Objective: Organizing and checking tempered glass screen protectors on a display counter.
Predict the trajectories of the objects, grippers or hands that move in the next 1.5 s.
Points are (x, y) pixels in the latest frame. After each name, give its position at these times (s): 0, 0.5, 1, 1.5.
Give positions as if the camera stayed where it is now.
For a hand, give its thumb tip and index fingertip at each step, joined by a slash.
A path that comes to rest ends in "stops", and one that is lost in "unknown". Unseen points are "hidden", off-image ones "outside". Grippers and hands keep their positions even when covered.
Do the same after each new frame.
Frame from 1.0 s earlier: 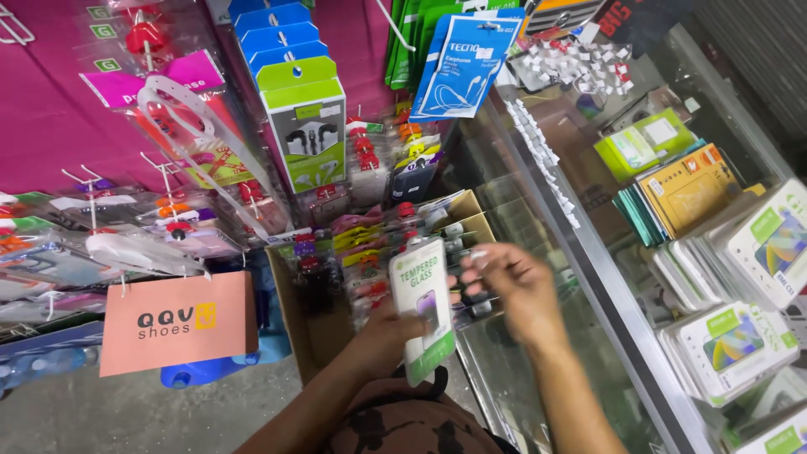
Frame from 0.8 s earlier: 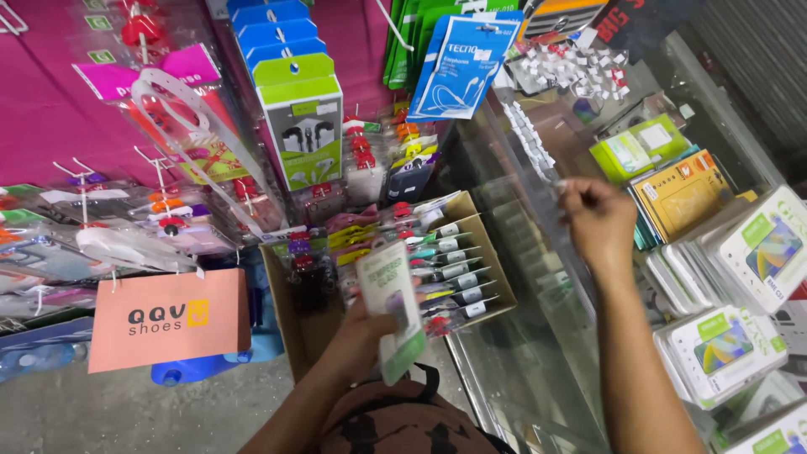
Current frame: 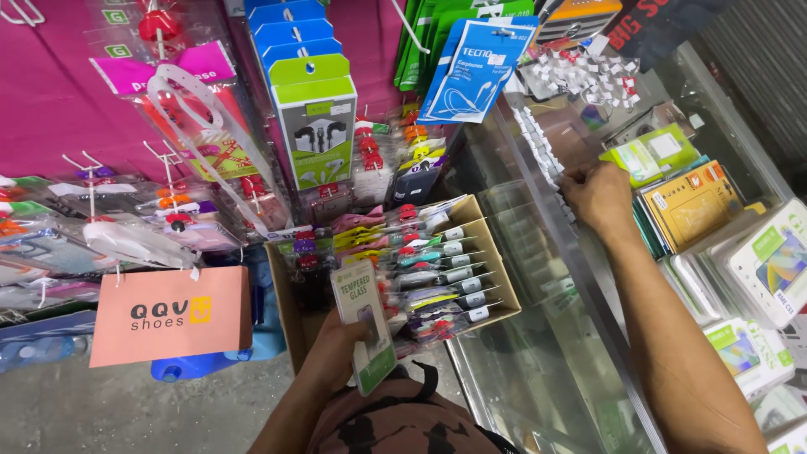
white and green tempered glass package: (363, 325) (401, 318) (533, 348) (744, 376)
left hand: (368, 336)/(373, 287) (401, 323)/(413, 289) (535, 342)/(544, 325) (654, 439)/(747, 422)
right hand: (565, 180)/(570, 175) (600, 205)/(601, 183) (517, 418)/(510, 407) (695, 419)/(678, 406)

